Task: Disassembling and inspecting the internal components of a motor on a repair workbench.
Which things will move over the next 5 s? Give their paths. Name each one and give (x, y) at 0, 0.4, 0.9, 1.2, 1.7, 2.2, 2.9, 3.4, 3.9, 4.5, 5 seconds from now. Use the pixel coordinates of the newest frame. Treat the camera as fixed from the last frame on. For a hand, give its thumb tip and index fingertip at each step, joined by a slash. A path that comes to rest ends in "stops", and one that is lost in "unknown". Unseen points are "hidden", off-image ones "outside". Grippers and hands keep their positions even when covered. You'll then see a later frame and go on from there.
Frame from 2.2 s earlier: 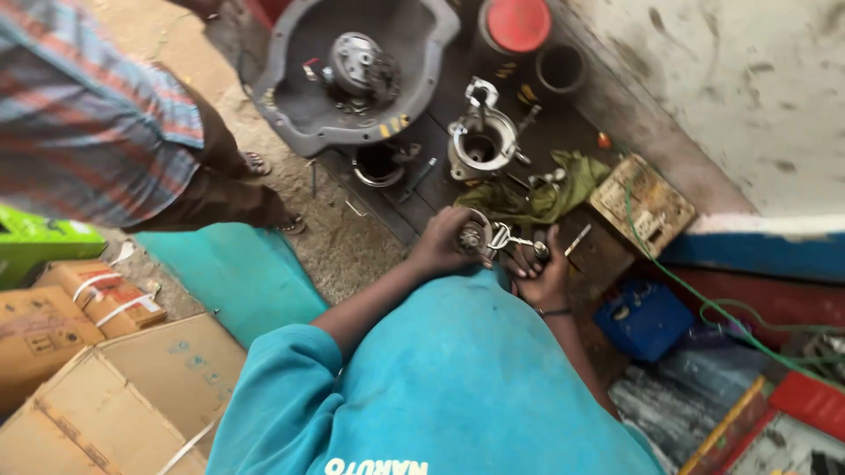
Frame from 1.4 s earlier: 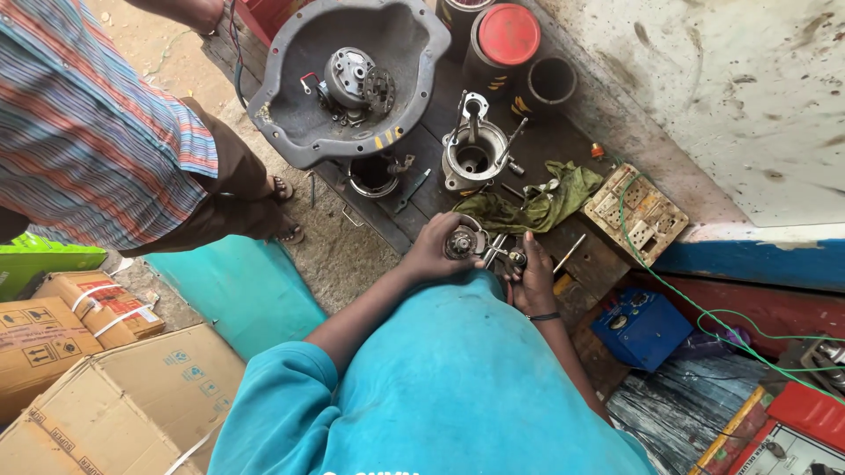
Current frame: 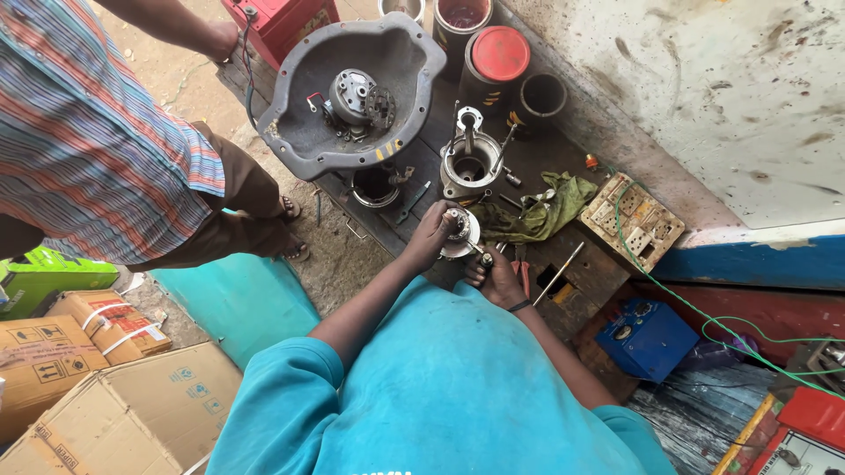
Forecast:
left hand: (452, 216)/(459, 212) (452, 218)/(459, 213) (454, 214)/(457, 210) (467, 235)/(454, 206) (469, 260)/(459, 221) (473, 265)/(460, 227) (474, 270)/(467, 225) (476, 263)/(469, 228) (483, 257)/(479, 221) stops

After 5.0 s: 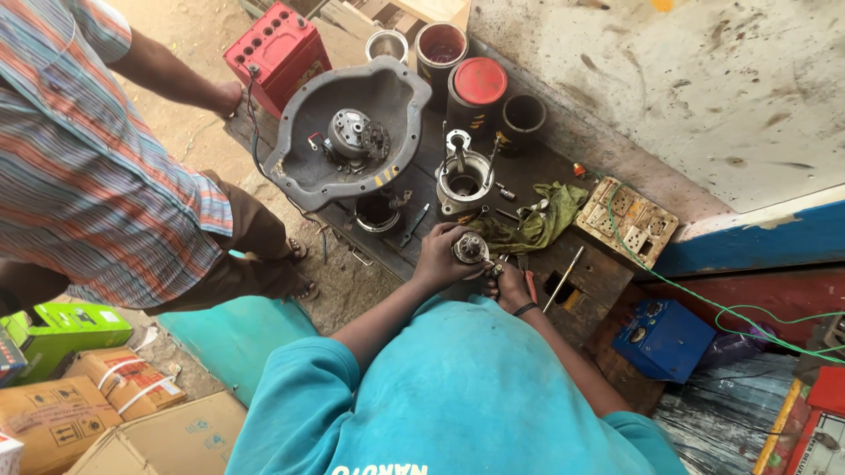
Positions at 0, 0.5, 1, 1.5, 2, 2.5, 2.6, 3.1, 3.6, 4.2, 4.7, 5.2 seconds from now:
motor armature with pinion gear: (469, 251) (469, 250) (462, 253) (462, 260) (450, 260) (437, 258) (444, 265) (450, 257) (443, 264) (435, 273) stops
forked shift lever with plunger: (496, 267) (495, 267) (494, 264) (513, 271) (520, 266) (591, 228) (595, 186) outside (403, 48) (435, 21) (442, 37) (438, 36)
left hand: (486, 267)/(475, 233) (485, 268)/(477, 232) (474, 272)/(463, 230) (476, 276)/(463, 237) (468, 278)/(449, 242) (453, 277)/(438, 242) (456, 288)/(448, 251) (452, 279)/(459, 252) (441, 273)/(453, 249) (426, 276)/(451, 255) (434, 260)/(444, 261) (435, 260)/(444, 261)
right hand: (495, 260)/(491, 271) (490, 260)/(490, 270) (490, 254)/(487, 265) (521, 260)/(513, 271) (509, 264)/(517, 267) (570, 220)/(589, 215) (581, 183)/(606, 175) outside (406, 48)/(399, 34) (432, 28)/(444, 10) (434, 52)/(451, 37) (433, 48)/(447, 35)

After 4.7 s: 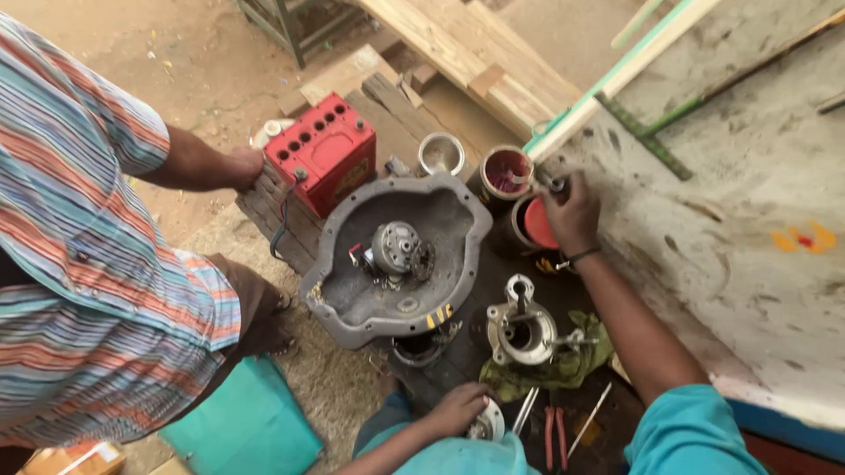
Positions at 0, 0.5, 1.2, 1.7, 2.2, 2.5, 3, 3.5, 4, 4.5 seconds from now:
motor armature with pinion gear: (483, 421) (484, 424) (483, 429) (482, 431) (480, 447) (487, 450) (490, 454) outside outside outside
forked shift lever with plunger: (545, 183) (543, 183) (536, 196) (569, 220) (715, 420) outside outside outside outside outside
left hand: (485, 403)/(491, 399) (487, 404)/(491, 400) (487, 407)/(491, 404) (489, 404)/(487, 408) (487, 411)/(501, 432) (494, 416)/(503, 428) (489, 428)/(485, 412) outside/(471, 465) outside outside
right hand: (532, 194)/(557, 187) (534, 192)/(554, 186) (532, 198)/(555, 191) (569, 218)/(584, 214) (727, 414)/(731, 408) outside outside outside outside outside

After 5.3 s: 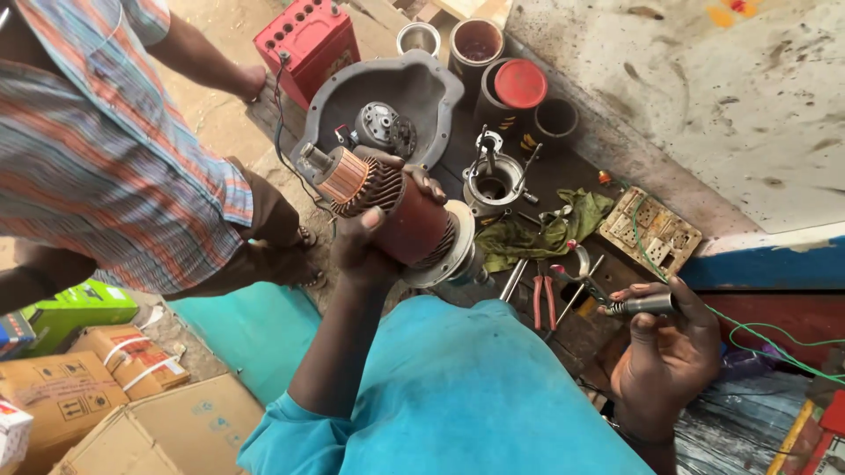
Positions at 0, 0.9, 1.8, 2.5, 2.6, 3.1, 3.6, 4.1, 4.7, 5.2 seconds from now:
motor armature with pinion gear: (400, 218) (426, 233) (157, 297) (372, 119) (403, 114) (433, 121) (397, 110) (469, 101) (501, 86) (531, 94)
forked shift lever with plunger: (617, 302) (660, 175) (487, 120) (550, 232) (571, 225) (544, 209) (567, 196) (606, 290) (566, 135) (595, 92)
left hand: (370, 216)/(395, 163) (391, 231)/(426, 173) (62, 313)/(85, 300) (372, 138)/(362, 91) (420, 141)/(406, 90) (452, 140)/(438, 96) (410, 124)/(401, 91) (490, 106)/(473, 70) (540, 98)/(502, 64) (568, 118)/(539, 71)
right hand: (641, 309)/(676, 284) (684, 175)/(708, 134) (496, 117)/(494, 103) (562, 236)/(570, 230) (582, 240)/(589, 240) (556, 213)/(563, 212) (580, 199)/(591, 197) (622, 300)/(633, 301) (603, 148)/(606, 125) (631, 106)/(643, 92)

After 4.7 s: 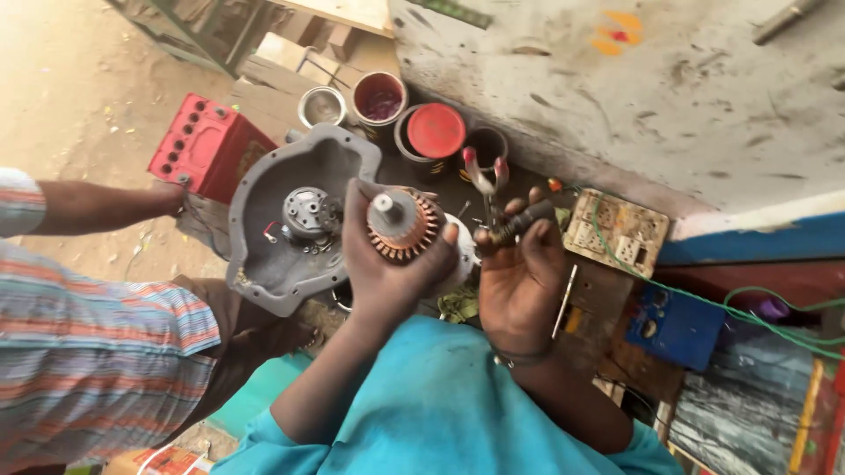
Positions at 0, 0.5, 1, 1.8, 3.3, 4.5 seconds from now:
motor armature with pinion gear: (409, 227) (442, 234) (440, 238) (443, 238) (448, 257) (453, 257)
forked shift lever with plunger: (502, 222) (517, 164) (558, 176) (672, 369) (599, 308) (573, 290)
left hand: (454, 230)/(403, 199) (489, 249)/(443, 203) (478, 256)/(447, 207) (476, 247)/(444, 206) (477, 274)/(441, 231) (480, 275)/(449, 234)
right hand: (544, 229)/(540, 197) (557, 173)/(566, 148) (596, 188)/(604, 170) (705, 391)/(708, 381) (633, 317)/(637, 302) (599, 297)/(605, 285)

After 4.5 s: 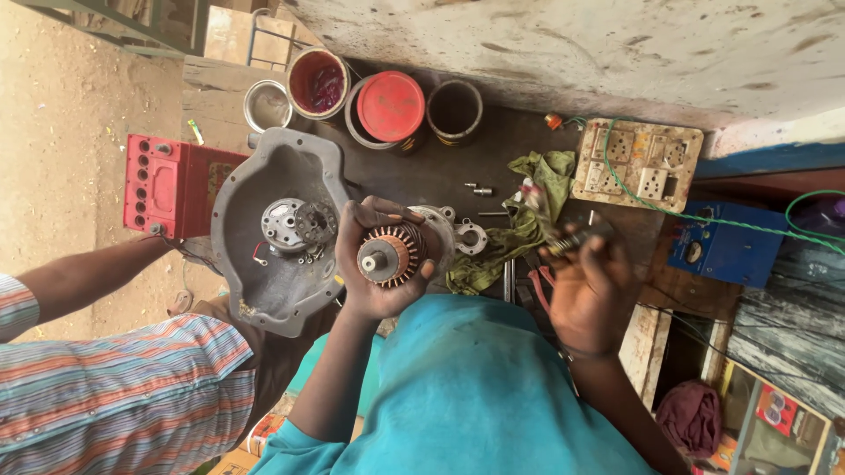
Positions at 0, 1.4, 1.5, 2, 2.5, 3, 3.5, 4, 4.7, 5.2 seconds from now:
motor armature with pinion gear: (397, 252) (379, 247) (374, 242) (363, 250) (375, 255) (378, 252) (376, 245) (375, 253) (391, 248) (386, 239)
forked shift lever with plunger: (560, 237) (556, 278) (554, 283) (564, 283) (563, 279) (554, 280) (559, 279) (556, 286) (558, 276) (562, 274)
left hand: (431, 265)/(388, 225) (405, 235)/(357, 217) (401, 232)/(352, 209) (389, 241)/(338, 213) (405, 248)/(352, 227) (401, 243)/(361, 226) (411, 243)/(371, 216) (414, 258)/(371, 218) (427, 245)/(409, 225) (417, 232)/(401, 212)
right hand: (590, 240)/(595, 224) (570, 286)/(585, 267) (571, 289)/(587, 271) (585, 290)/(601, 272) (586, 287)/(604, 268) (576, 286)/(591, 267) (581, 288)/(598, 268) (583, 292)/(599, 271) (586, 284)/(603, 265) (590, 282)/(607, 263)

